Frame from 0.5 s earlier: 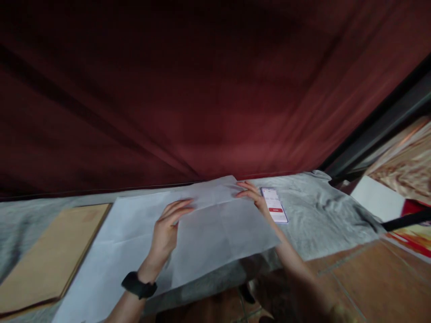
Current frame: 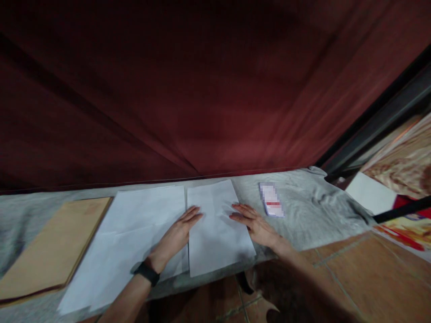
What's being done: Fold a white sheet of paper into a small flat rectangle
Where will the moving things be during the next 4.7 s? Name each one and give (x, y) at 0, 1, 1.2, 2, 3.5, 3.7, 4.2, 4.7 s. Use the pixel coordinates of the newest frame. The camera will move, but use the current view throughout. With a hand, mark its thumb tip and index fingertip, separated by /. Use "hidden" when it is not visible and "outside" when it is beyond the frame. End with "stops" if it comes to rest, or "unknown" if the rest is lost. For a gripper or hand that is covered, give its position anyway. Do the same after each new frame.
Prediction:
white paper sheet: (217, 223) (218, 217) (219, 216) (219, 211) (218, 207) stops
left hand: (183, 228)/(204, 216) (201, 245)/(204, 250) (200, 231)/(200, 236) (198, 218)/(200, 212) (221, 226)/(217, 211) (221, 226)/(216, 212) (220, 223)/(215, 212) (218, 219)/(214, 212)
right hand: (243, 227)/(230, 219) (247, 237)/(241, 236) (245, 222)/(242, 225) (244, 214)/(245, 220) (241, 208)/(243, 212) stops

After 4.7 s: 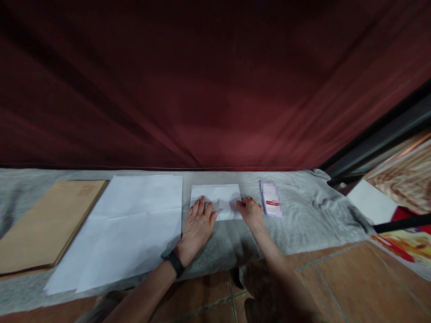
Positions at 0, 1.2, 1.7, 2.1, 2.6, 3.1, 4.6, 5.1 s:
left hand: (215, 214)/(211, 206) (215, 212)/(211, 202) (215, 212)/(211, 203) (215, 212)/(211, 202) (214, 212)/(211, 201) (214, 218)/(217, 205) (228, 236)/(224, 215) (222, 232)/(219, 211)
right hand: (240, 203)/(241, 207) (240, 202)/(241, 206) (240, 202)/(241, 206) (240, 201)/(241, 205) (234, 199)/(235, 194) (220, 209)/(219, 197) (208, 193)/(204, 185) (222, 210)/(221, 196)

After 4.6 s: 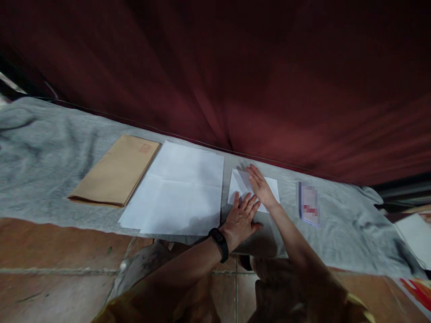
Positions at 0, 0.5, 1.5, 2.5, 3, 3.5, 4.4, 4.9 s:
left hand: (263, 226)/(260, 205) (258, 220)/(258, 199) (247, 205)/(244, 190) (251, 194)/(247, 179) (248, 194)/(250, 179) (245, 192)/(244, 178) (251, 215)/(254, 197) (244, 214)/(241, 195)
right hand: (250, 179)/(245, 170) (259, 199)/(259, 186) (257, 196)/(258, 183) (259, 196)/(261, 184) (261, 189)/(261, 178) (261, 191)/(262, 180) (257, 215)/(257, 199) (266, 217)/(270, 201)

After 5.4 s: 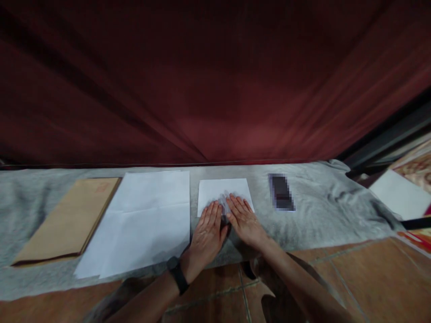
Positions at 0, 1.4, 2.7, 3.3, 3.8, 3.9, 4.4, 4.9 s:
white paper sheet: (225, 196) (223, 195) (239, 186) (228, 203) (225, 209) stops
left hand: (225, 227)/(222, 207) (223, 215)/(214, 199) (218, 202)/(212, 192) (214, 219)/(210, 203) (211, 224)/(212, 213) (210, 217)/(213, 209) (220, 207)/(219, 193) (224, 211)/(218, 195)
right hand: (229, 215)/(227, 200) (241, 205)/(242, 192) (248, 198)/(249, 197) (246, 204)/(236, 211) (225, 218)/(223, 201) (225, 217)/(222, 201) (227, 201)/(225, 190) (230, 188)/(232, 177)

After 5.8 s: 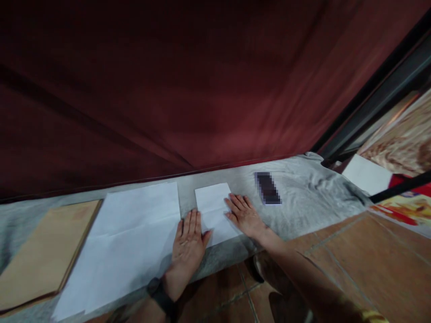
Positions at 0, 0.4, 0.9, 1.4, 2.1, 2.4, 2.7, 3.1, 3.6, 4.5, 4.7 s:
white paper sheet: (216, 213) (217, 212) (217, 212) (217, 212) (217, 208) (217, 206) (217, 206) (216, 204) stops
left hand: (208, 230)/(201, 212) (218, 243)/(219, 224) (216, 243)/(217, 228) (215, 244)/(219, 230) (208, 238)/(216, 229) (200, 229)/(208, 223) (202, 220)/(203, 226) (200, 212)/(200, 212) (200, 208)/(198, 202) stops
right hand: (227, 215)/(225, 201) (228, 213)/(226, 200) (225, 223)/(221, 207) (233, 219)/(230, 204) (235, 236)/(223, 219) (239, 219)/(229, 215) (236, 211)/(236, 218) (234, 204)/(234, 209) (233, 201)/(234, 205) (232, 198)/(234, 200) (232, 198)/(235, 199)

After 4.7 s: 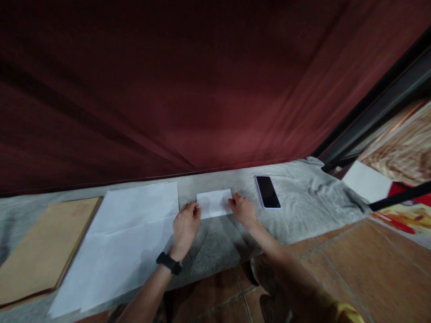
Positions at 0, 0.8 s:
left hand: (197, 210)/(198, 206) (219, 224)/(213, 208)

